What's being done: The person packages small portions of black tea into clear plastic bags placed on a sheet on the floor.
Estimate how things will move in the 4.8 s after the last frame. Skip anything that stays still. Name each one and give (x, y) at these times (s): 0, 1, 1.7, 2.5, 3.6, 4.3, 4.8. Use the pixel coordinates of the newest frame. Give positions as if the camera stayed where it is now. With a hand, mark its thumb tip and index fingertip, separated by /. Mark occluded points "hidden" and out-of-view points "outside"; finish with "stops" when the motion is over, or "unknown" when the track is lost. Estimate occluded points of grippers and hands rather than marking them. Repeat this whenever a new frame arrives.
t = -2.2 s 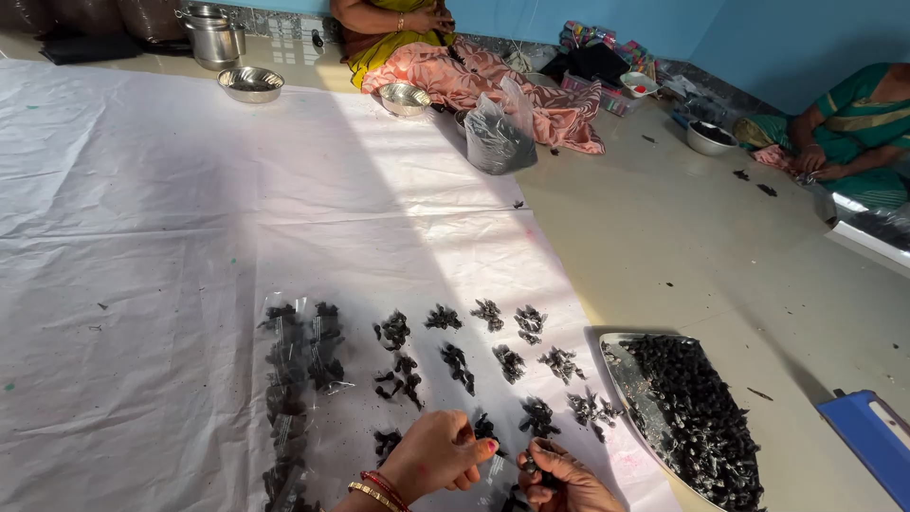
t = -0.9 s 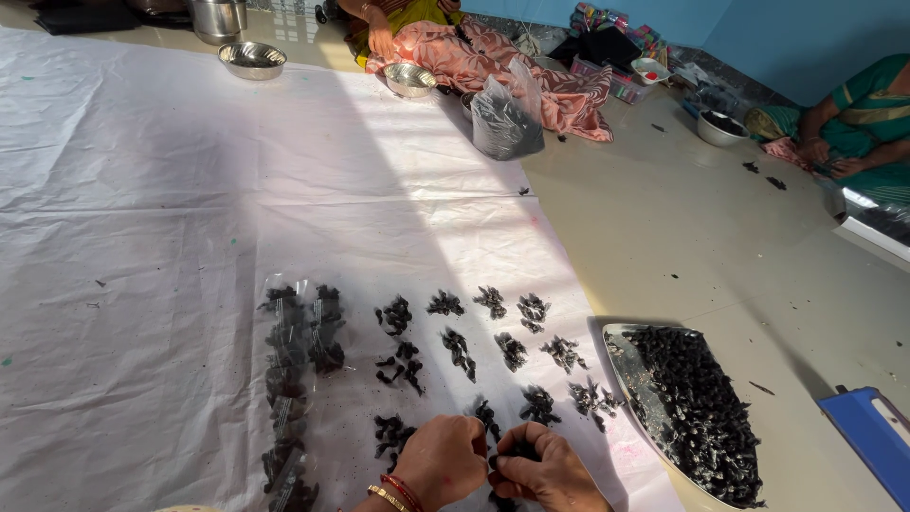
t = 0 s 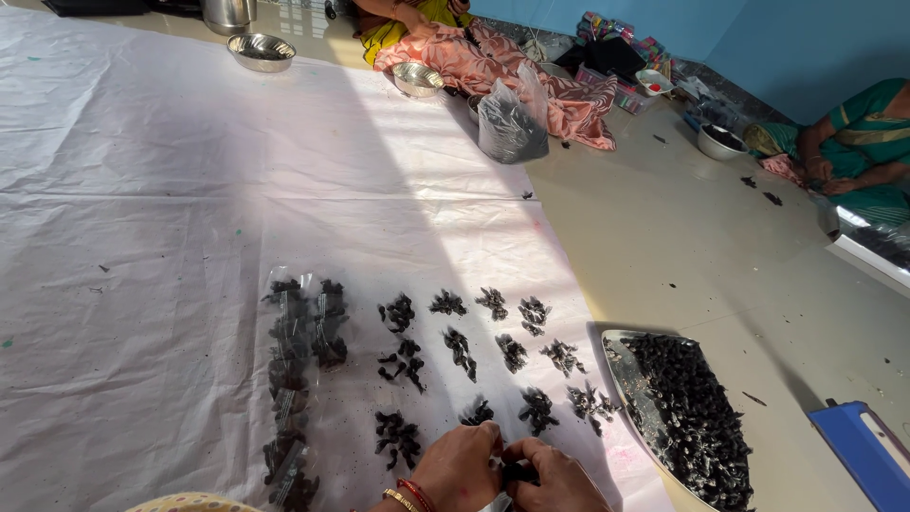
small clear plastic bag: (496, 502) (499, 498) (497, 479) (349, 350) (327, 379) stops
portion of black tea: (515, 472) (512, 489) (498, 484) hidden (327, 380) stops
left hand: (495, 470)/(490, 455) (494, 466)/(498, 462) (483, 437)/(480, 445) (328, 298)/(311, 299) (414, 367)/(409, 369) (416, 373)/(408, 370) (444, 458)/(432, 464)
right hand: (514, 481)/(508, 456) (519, 477)/(525, 459) (512, 453)/(507, 440) (354, 358)/(357, 350) unknown

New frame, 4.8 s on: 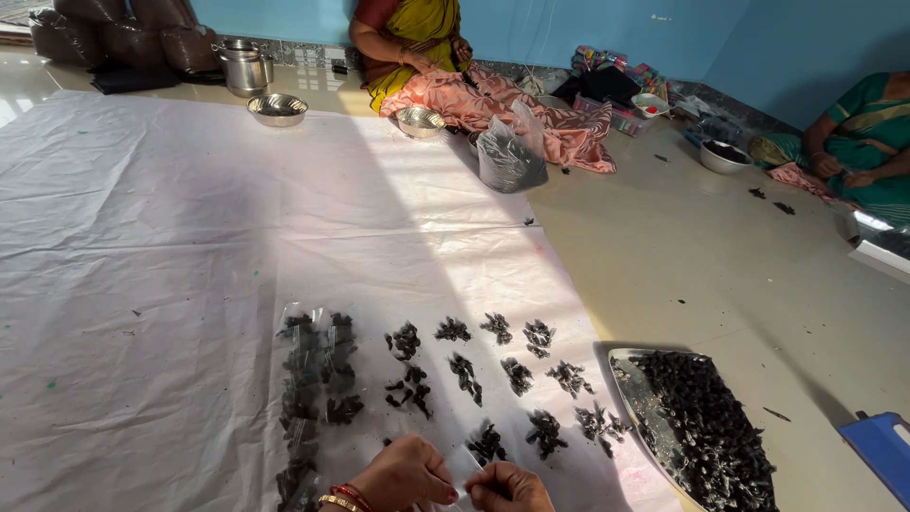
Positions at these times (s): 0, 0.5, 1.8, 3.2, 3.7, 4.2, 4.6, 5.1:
small clear plastic bag: (462, 469) (473, 468) (481, 474) hidden outside outside outside outside
portion of black tea: hidden hidden hidden hidden hidden (447, 503) (451, 507) outside
left hand: (455, 488)/(443, 495) (462, 455)/(448, 467) (467, 494)/(456, 496) (411, 462)/(410, 463) (417, 481)/(417, 484) (434, 488)/(432, 504) (440, 495)/(436, 502) (433, 502)/(427, 500)
right hand: (475, 492)/(472, 487) (492, 457)/(487, 456) (468, 478)/(467, 466) unknown

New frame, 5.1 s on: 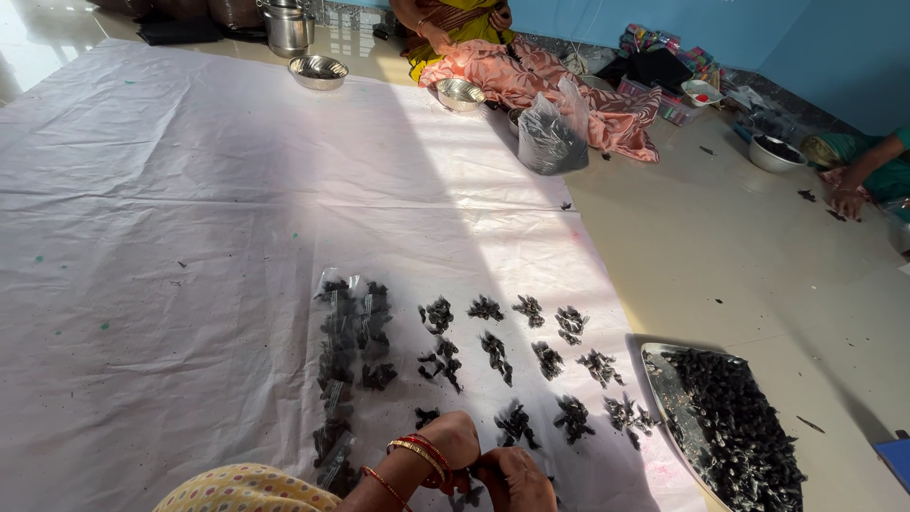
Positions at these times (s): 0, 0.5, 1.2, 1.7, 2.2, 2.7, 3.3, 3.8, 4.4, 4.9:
small clear plastic bag: (468, 492) (466, 486) (396, 396) (386, 394) (375, 393) (363, 391) stops
small clear plastic bag: hidden hidden hidden hidden (423, 368) (469, 389) (441, 375) (441, 370) (461, 387) (488, 424)
portion of black tea: (471, 486) (466, 489) (396, 405) (386, 402) (375, 398) (365, 395) stops
left hand: (457, 462)/(450, 460) (471, 446)/(471, 456) (384, 312)/(369, 324) (407, 315)/(398, 331) (447, 371)/(428, 394) (459, 375)/(454, 378) (458, 375)/(447, 382) (452, 378)/(441, 384) (456, 382)/(444, 390) (470, 428)/(460, 433)
right hand: (486, 471)/(484, 461) (485, 469)/(484, 458) (412, 408)/(413, 398) (416, 430)/(430, 418) (482, 460)/(484, 457) (461, 436)/(459, 419) (480, 443)/(475, 438) (465, 422)/(459, 422) (463, 416)/(458, 420) (510, 412)/(499, 421)

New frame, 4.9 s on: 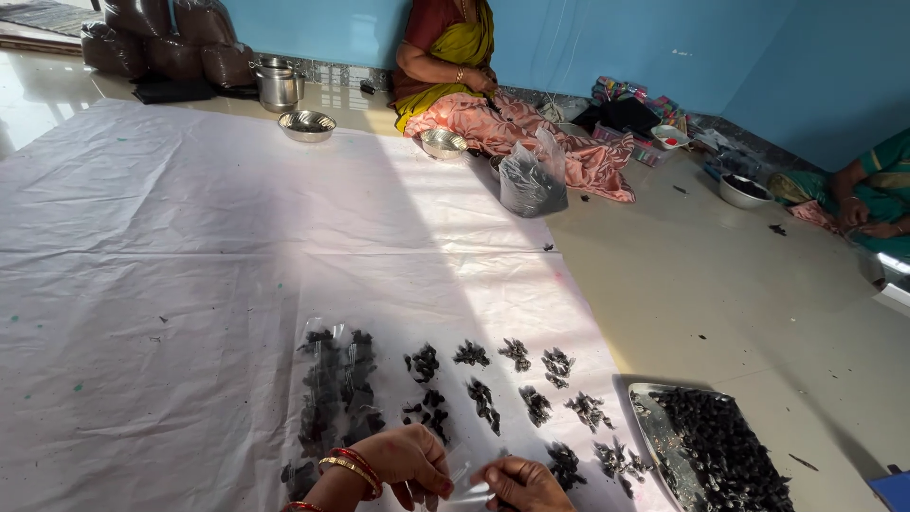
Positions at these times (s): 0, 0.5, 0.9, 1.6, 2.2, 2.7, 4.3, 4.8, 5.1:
small clear plastic bag: (471, 476) (467, 476) (459, 489) (468, 490) (459, 500) (454, 500) hidden (385, 474) hidden
portion of black tea: hidden hidden hidden (488, 479) (466, 492) (458, 489) hidden (383, 475) hidden
left hand: (450, 483)/(441, 489) (477, 469)/(462, 459) (450, 453)/(459, 463) (457, 486)/(454, 498) (453, 477)/(458, 483) (446, 470)/(464, 472) (338, 359)/(341, 361) (385, 391)/(385, 401) (436, 449)/(423, 463)
right hand: (493, 462)/(483, 472) (463, 484)/(480, 493) (466, 476)/(473, 495) (486, 443)/(481, 457) (486, 484)/(470, 468) (469, 485)/(465, 467) unknown

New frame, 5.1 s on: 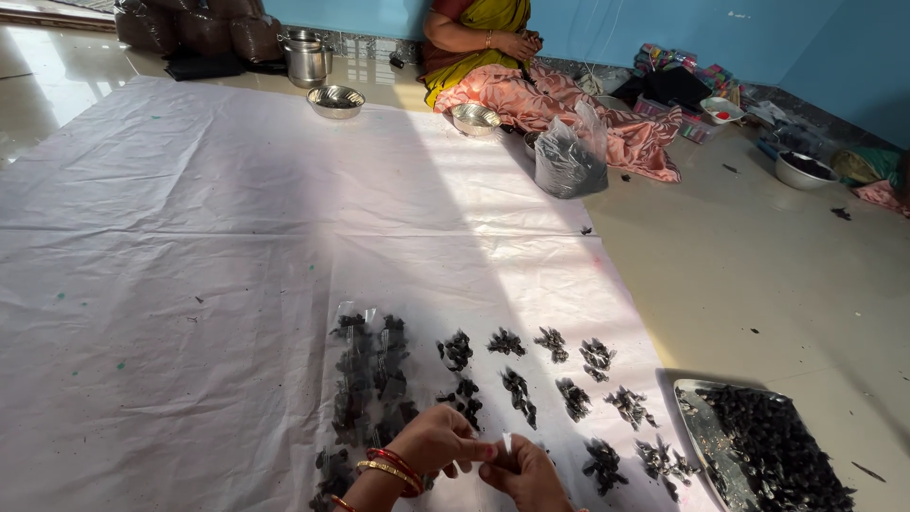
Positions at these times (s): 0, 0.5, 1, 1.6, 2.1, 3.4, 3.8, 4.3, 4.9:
small clear plastic bag: (500, 448) (437, 377) (477, 403) (490, 447) (498, 462) (454, 409) (450, 402) (463, 424) (474, 440)
portion of black tea: (455, 351) (455, 351) (455, 351) (455, 351) (455, 351) (460, 352) (462, 371) (467, 401) (477, 430)
left hand: (490, 445)/(475, 457) (426, 355)/(427, 369) (465, 384)/(458, 397) (499, 420)/(491, 431) (502, 433)/(492, 446) (444, 402)/(437, 412) (445, 399)/(439, 410) (454, 408)/(455, 426) (474, 418)/(476, 429)
right hand: (485, 467)/(492, 457) (424, 499)/(443, 462) (502, 415)/(483, 414) (506, 439)/(514, 416) (511, 442)/(515, 438) (464, 363)/(458, 334) (455, 369)/(442, 352) (474, 399)/(467, 387) (486, 440)/(478, 418)

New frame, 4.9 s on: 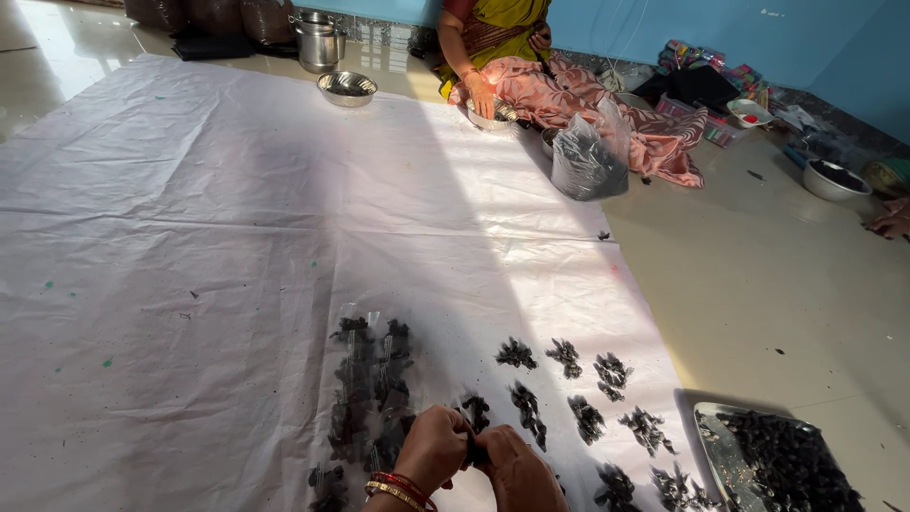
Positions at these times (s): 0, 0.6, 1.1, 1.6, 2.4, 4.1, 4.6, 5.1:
small clear plastic bag: (471, 462) (475, 474) (470, 464) (438, 430) (431, 391) (310, 325) stops
portion of black tea: (475, 451) (476, 460) (469, 467) (438, 440) (429, 403) (308, 327) stops
left hand: (472, 438)/(474, 450) (465, 448)/(474, 455) (457, 437)/(468, 448) (420, 414)/(424, 425) (433, 386)/(425, 377) (462, 475)/(430, 478) (459, 474)/(442, 484) (375, 368)/(380, 373)
right hand: (484, 462)/(476, 437) (487, 461)/(482, 452) (498, 427)/(489, 419) (459, 449)/(450, 442) (449, 379)/(448, 380) unknown

